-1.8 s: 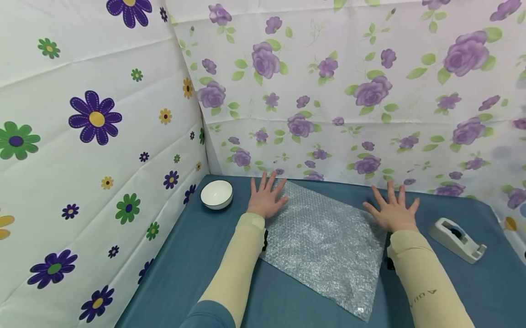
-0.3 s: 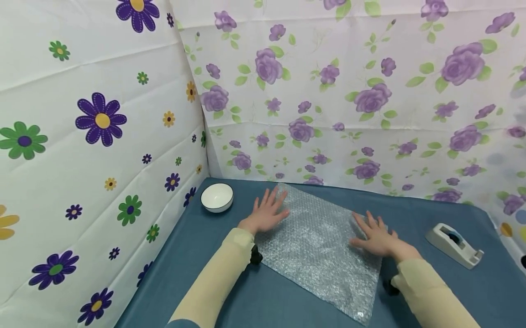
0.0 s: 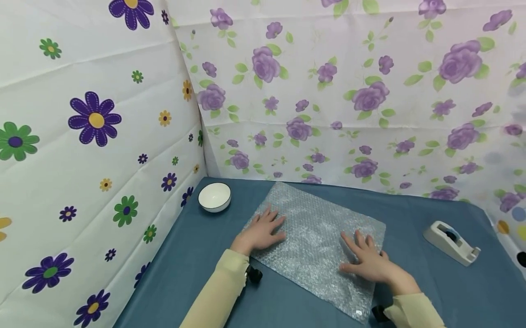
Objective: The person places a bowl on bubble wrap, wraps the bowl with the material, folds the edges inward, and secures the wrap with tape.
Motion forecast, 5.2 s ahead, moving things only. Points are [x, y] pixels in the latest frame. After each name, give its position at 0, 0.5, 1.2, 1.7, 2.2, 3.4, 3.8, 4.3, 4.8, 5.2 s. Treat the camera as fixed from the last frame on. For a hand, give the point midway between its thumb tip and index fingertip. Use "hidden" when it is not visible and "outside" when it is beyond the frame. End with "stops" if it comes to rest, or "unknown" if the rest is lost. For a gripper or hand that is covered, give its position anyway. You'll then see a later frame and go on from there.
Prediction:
left hand: [282, 224] [280, 227] [277, 227] [270, 225] [268, 222] [267, 220] [260, 212] [206, 190] [194, 198] [200, 202]
right hand: [336, 246] [337, 256] [341, 254] [342, 245] [342, 237] [344, 241] stops

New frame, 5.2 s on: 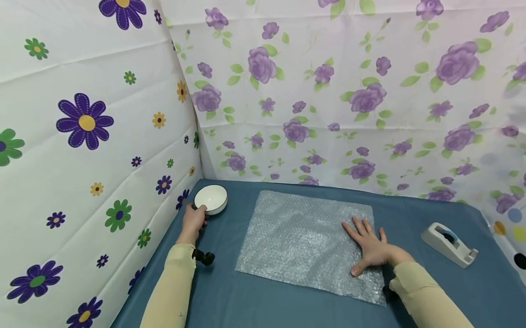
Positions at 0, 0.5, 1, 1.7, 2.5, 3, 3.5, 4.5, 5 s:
white bowl with dark rim: [211, 199] [211, 199] [210, 199] [212, 198] [240, 195] [277, 206] [308, 223] [316, 227] [317, 226]
left hand: [196, 204] [197, 204] [204, 206] [205, 207] [230, 202] [264, 209] [294, 221] [298, 221] [282, 210]

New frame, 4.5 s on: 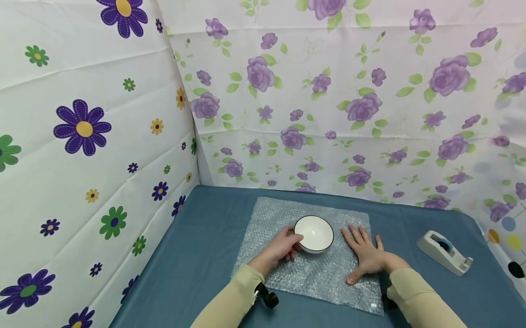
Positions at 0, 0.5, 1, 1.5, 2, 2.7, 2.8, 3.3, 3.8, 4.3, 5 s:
left hand: [295, 229] [279, 218] [280, 243] stops

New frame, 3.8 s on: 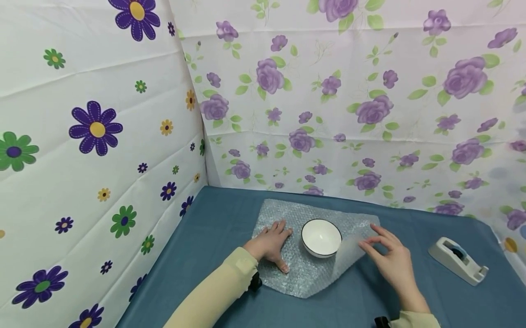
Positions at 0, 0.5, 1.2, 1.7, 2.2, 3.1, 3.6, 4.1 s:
right hand: [356, 242] [342, 226] [334, 225] [331, 229] [323, 229] stops

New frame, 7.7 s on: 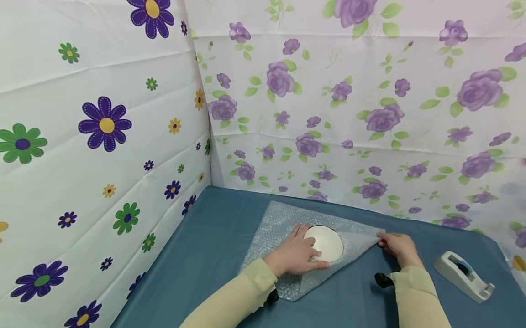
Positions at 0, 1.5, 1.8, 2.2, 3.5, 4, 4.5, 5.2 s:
left hand: [320, 257] [320, 257] [320, 257] [319, 258] [311, 251] [309, 244] [305, 237] unknown
right hand: [374, 233] [380, 226] [371, 218] [351, 219] [332, 231] [324, 236] [317, 239] [311, 242]

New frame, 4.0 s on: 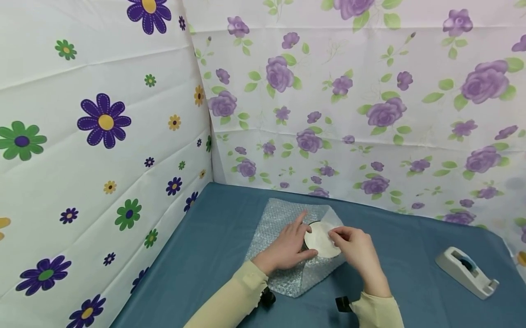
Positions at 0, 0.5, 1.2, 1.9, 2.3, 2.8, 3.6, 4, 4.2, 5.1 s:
clear bubble wrap sheet: [312, 251] [310, 250] [309, 248] [308, 249] [307, 250] [305, 251] stops
right hand: [325, 231] [318, 234] [312, 238] [312, 243] [311, 245] [312, 249] [317, 243] [322, 243] stops

